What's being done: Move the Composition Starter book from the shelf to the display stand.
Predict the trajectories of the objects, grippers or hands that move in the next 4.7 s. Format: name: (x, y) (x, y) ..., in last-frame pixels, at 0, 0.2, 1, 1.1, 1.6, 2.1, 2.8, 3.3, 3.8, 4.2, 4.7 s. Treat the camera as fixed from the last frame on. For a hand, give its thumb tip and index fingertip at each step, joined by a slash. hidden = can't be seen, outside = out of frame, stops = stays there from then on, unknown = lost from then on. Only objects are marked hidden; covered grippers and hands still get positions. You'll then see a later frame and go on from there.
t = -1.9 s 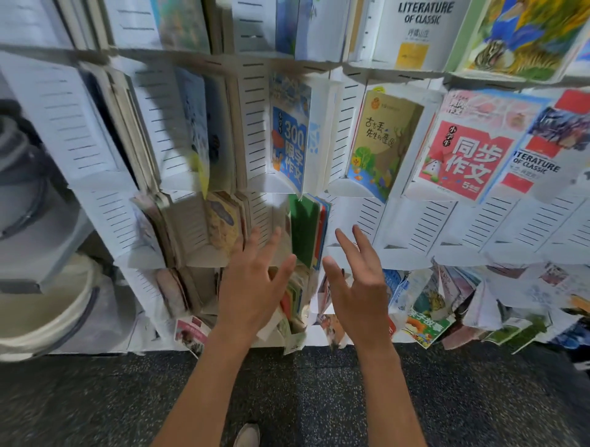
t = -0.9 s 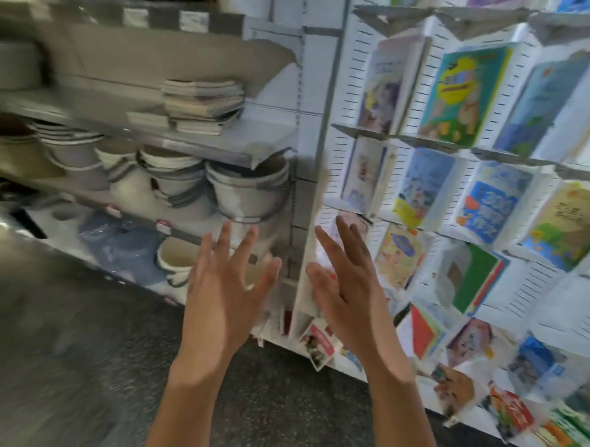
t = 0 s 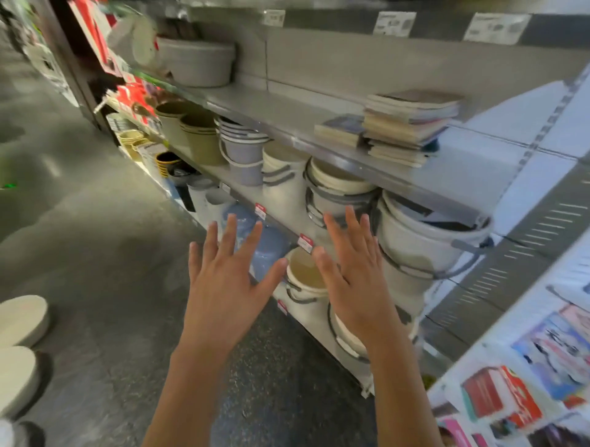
blue Composition Starter book: (343, 127) (343, 127) (343, 127) (343, 127) (343, 127) (343, 127) (338, 120) (333, 114) (323, 108) (304, 98) (292, 102)
left hand: (282, 259)/(259, 216) (270, 201)/(252, 173) (264, 121)/(274, 122) (268, 120)/(277, 120) (297, 114)/(306, 114) (331, 122)/(334, 118) (323, 125)/(330, 121) (321, 113)/(325, 107) (310, 110)/(316, 101) (285, 101)/(290, 90) (276, 126)/(281, 101)
right hand: (319, 248)/(328, 210) (296, 195)/(302, 170) (287, 121)/(301, 115) (286, 117)/(301, 115) (314, 117)/(330, 118) (339, 134)/(353, 126) (328, 127)/(346, 132) (331, 124)/(346, 128) (324, 114)/(336, 117) (309, 118)/(323, 108) (285, 120)/(297, 105)

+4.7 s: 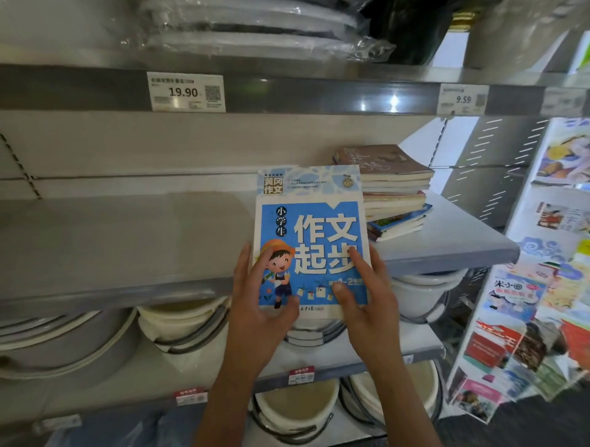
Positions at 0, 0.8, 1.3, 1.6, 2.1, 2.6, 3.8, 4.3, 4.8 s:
blue Composition Starter book: (310, 241) outside outside outside outside outside outside outside outside
left hand: (294, 296)/(273, 247) outside outside outside outside outside outside outside outside
right hand: (338, 282)/(346, 248) outside outside outside outside outside outside outside outside

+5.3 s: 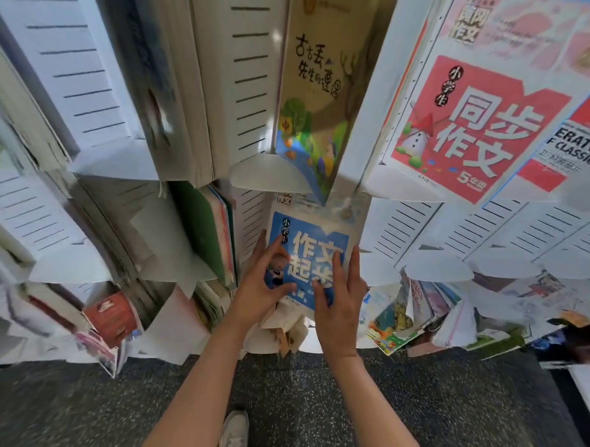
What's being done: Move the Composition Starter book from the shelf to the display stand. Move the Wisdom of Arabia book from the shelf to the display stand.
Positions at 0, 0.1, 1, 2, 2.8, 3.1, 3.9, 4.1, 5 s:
blue Composition Starter book: (310, 250) (307, 247) (308, 240) (309, 234) (288, 245) stops
left hand: (297, 284)/(282, 236) (296, 280)/(282, 233) (279, 247)/(294, 237) (302, 244)/(308, 228) unknown
right hand: (318, 278)/(339, 250) (314, 275)/(335, 247) (318, 269)/(350, 238) (323, 257)/(354, 231) unknown

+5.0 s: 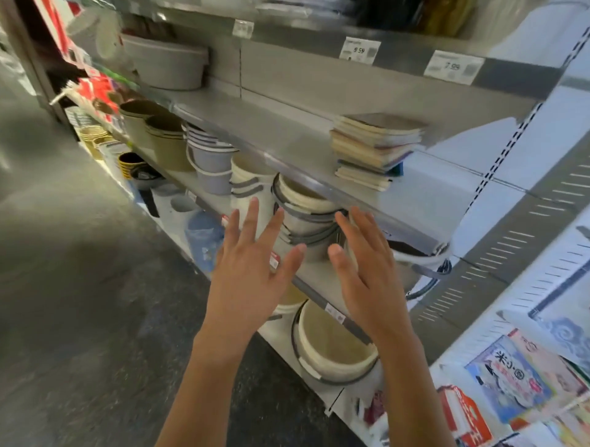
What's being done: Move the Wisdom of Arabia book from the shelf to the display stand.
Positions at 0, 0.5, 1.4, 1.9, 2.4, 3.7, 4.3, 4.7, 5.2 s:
pinkish-brown Wisdom book with donkey rider cover: (382, 124) (382, 124) (382, 124) (391, 133) (379, 138) (355, 171) (440, 267) outside hidden
left hand: (302, 245)/(282, 205) (276, 155)/(283, 139) (340, 120)/(340, 106) (353, 117)/(355, 115) (336, 118)/(339, 117) (302, 161)/(310, 141) (352, 241)/(378, 211) outside/(517, 437) outside
right hand: (336, 244)/(338, 210) (300, 160)/(318, 148) (369, 129)/(381, 116) (367, 124)/(381, 126) (355, 127)/(361, 127) (313, 160)/(342, 151) (378, 270)/(425, 260) outside unknown

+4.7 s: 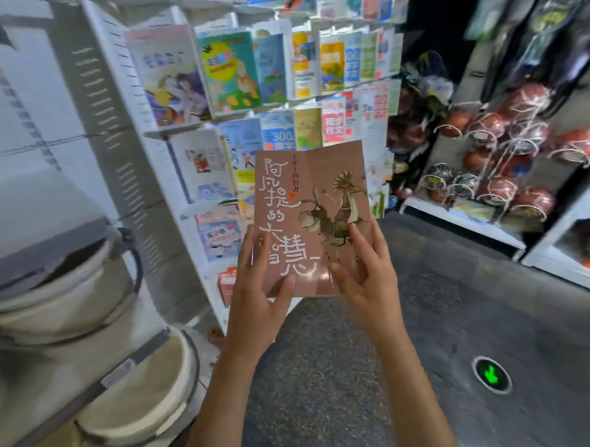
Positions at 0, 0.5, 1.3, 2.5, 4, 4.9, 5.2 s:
pinkish-brown Wisdom book with donkey rider cover: (312, 220) (413, 196) (414, 139) (371, 150) (336, 170) stops
left hand: (292, 271)/(268, 228) (392, 228)/(378, 197) (402, 155)/(392, 141) (370, 165)/(361, 151) (340, 181)/(326, 171) (337, 176)/(326, 171) (341, 166)/(331, 168)
right hand: (331, 264)/(352, 220) (423, 233)/(445, 202) (420, 158)/(434, 137) (382, 155)/(380, 141) (351, 170)/(348, 162) (349, 177)/(346, 163) (349, 178)/(347, 163)

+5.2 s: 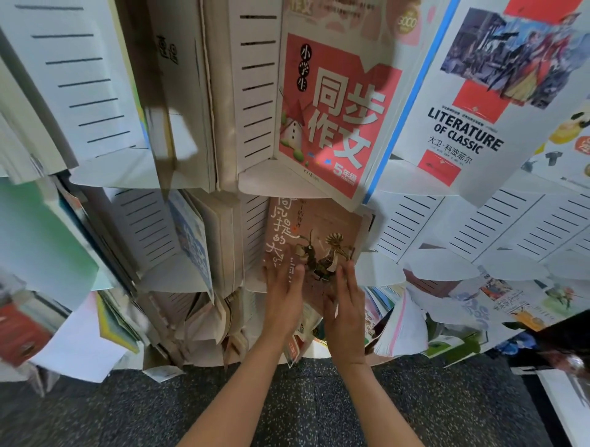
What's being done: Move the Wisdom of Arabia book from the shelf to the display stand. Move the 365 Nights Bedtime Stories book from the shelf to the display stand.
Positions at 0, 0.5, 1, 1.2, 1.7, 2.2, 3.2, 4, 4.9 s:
left hand: (303, 262)/(290, 240) (289, 245)/(293, 229) (291, 243)/(302, 244) (292, 242)/(305, 243) (315, 235)/(313, 219) (343, 290)/(326, 240) unknown
right hand: (330, 297)/(342, 261) (325, 276)/(359, 242) (335, 263)/(339, 244) (337, 263)/(347, 245) (336, 260)/(366, 220) (374, 284)/(398, 240) unknown

